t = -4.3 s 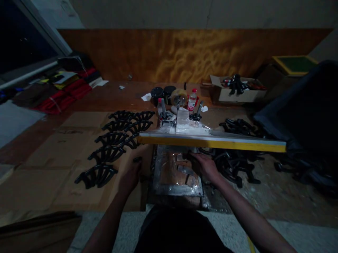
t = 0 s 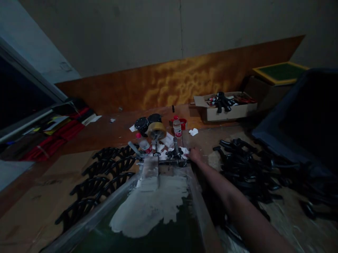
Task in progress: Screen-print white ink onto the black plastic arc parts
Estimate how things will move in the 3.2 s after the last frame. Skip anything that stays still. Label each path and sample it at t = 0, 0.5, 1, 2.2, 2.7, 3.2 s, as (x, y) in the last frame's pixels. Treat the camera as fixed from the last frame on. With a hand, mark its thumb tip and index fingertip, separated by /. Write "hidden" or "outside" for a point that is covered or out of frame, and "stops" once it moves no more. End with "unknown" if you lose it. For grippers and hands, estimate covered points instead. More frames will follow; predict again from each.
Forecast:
white wiping tissue: (185, 151) (179, 179) (168, 235) hidden (187, 148) (187, 148)
black plastic arc part: hidden hidden (162, 249) hidden hidden (195, 225)

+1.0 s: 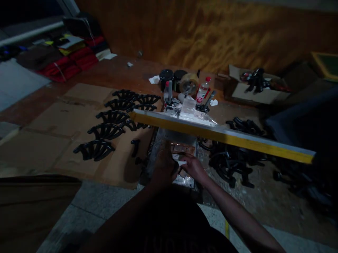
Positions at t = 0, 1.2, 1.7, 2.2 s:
white wiping tissue: (178, 161) hidden (207, 113) (207, 113)
black plastic arc part: (173, 166) hidden hidden (203, 159)

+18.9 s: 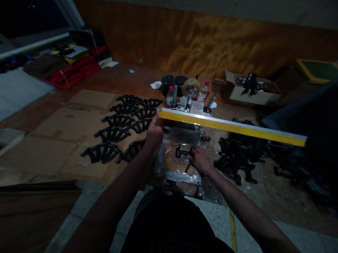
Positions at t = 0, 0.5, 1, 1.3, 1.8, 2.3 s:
black plastic arc part: (183, 153) (144, 164) (118, 171) (116, 173) stops
bunch of black plastic arc parts: (132, 151) (132, 151) (134, 149) (134, 148) (137, 139) (140, 136)
left hand: (159, 112)/(168, 112) (142, 162)/(147, 163) (123, 166)/(123, 166) (137, 157)/(133, 156) (136, 145)/(134, 143) (144, 146)/(144, 144)
right hand: (189, 155)/(191, 153) (147, 168)/(148, 166) (145, 148)/(146, 146) (146, 147)/(148, 146) (145, 142)/(146, 143) (150, 142)/(150, 143)

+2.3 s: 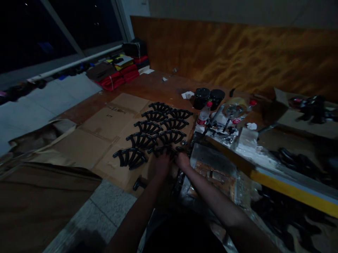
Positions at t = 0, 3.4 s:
aluminium screen-printing frame: (267, 169) (216, 184)
small ink-covered squeegee: (247, 141) (227, 202)
left hand: (170, 160)/(169, 157) (194, 183)/(192, 173)
right hand: (176, 157)/(175, 158) (223, 199)/(217, 196)

